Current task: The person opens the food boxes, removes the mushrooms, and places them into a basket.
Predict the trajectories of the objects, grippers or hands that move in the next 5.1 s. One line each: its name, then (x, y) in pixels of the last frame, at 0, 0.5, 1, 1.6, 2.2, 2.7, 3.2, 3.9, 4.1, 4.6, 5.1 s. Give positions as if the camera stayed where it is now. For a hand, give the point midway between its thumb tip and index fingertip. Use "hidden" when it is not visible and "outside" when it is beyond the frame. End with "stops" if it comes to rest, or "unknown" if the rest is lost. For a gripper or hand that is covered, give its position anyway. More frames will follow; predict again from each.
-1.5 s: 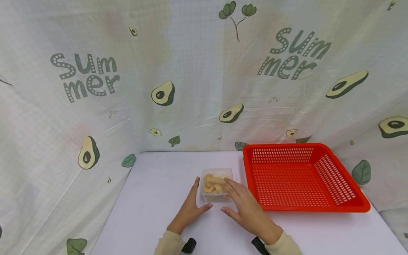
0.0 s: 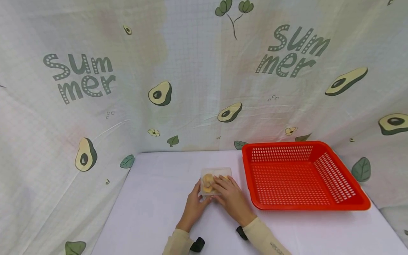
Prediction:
right hand: (213, 194) (213, 194) (214, 193) (214, 190) (212, 188) (213, 177) (216, 166) (217, 164) (217, 163) (215, 160) (220, 171)

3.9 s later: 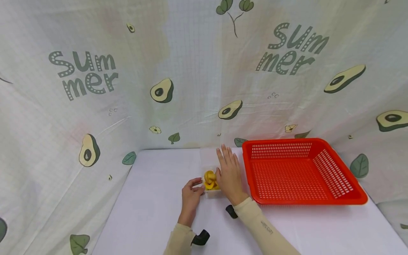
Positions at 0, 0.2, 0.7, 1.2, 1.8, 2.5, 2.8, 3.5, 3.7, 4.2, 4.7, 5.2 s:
right hand: (218, 160) (218, 159) (216, 156) (220, 167) (221, 180) (219, 186) (219, 186) (220, 183) (220, 182) (221, 181) (225, 181) (225, 178)

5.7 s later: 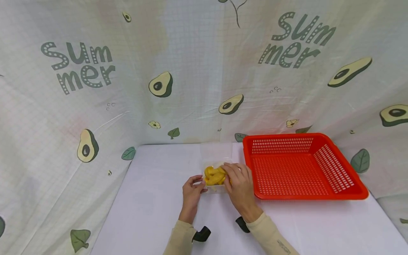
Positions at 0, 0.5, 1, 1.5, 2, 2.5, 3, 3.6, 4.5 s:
stout tan mushroom: (219, 176) (235, 169) (273, 177) (289, 158) stops
long-stemmed tan mushroom: (214, 171) (214, 171) (214, 171) (214, 171) (214, 171) (215, 171) (215, 172) (217, 170) (245, 161)
right hand: (225, 173) (246, 163) (277, 155) (243, 170) (225, 179) (222, 175) (221, 176) (224, 174) (256, 165)

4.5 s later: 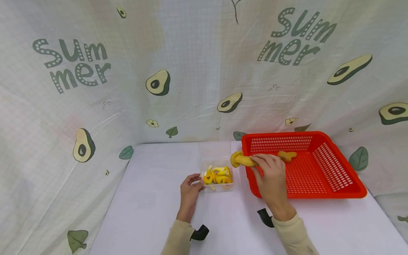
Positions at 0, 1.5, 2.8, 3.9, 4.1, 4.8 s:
long-stemmed tan mushroom: (244, 160) (289, 184) stops
small yellow chanterelle mushroom: (208, 179) (208, 179) (208, 179) (208, 177) (210, 173) (233, 163)
right hand: (254, 165) (237, 176) (209, 181) (210, 178) (212, 173) (237, 164)

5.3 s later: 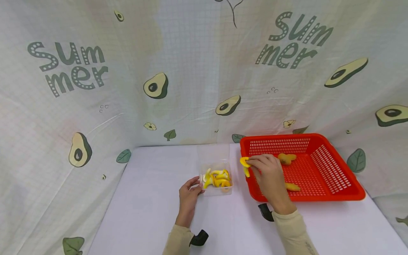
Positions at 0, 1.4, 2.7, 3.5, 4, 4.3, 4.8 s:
small yellow chanterelle mushroom: (245, 166) (270, 187) stops
small yellow and white mushroom: (205, 176) (205, 176) (205, 176) (205, 178) (207, 169) (213, 168) (238, 166)
right hand: (251, 167) (227, 179) (208, 176) (208, 179) (209, 171) (218, 169) (246, 163)

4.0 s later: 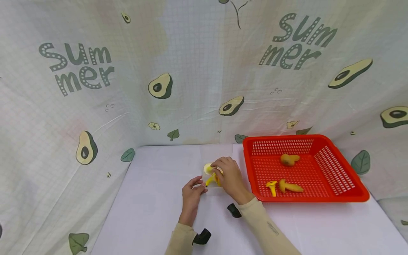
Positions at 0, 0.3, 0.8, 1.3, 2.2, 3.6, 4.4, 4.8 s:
small yellow and white mushroom: (210, 169) (216, 167) (241, 166) (264, 169) (259, 163) stops
small yellow and white mushroom: (211, 180) (211, 180) (211, 180) (211, 180) (211, 180) (210, 180) (212, 176) (225, 172)
right hand: (212, 170) (221, 169) (249, 163) (274, 162) (232, 176) (214, 179) (215, 173) (230, 168)

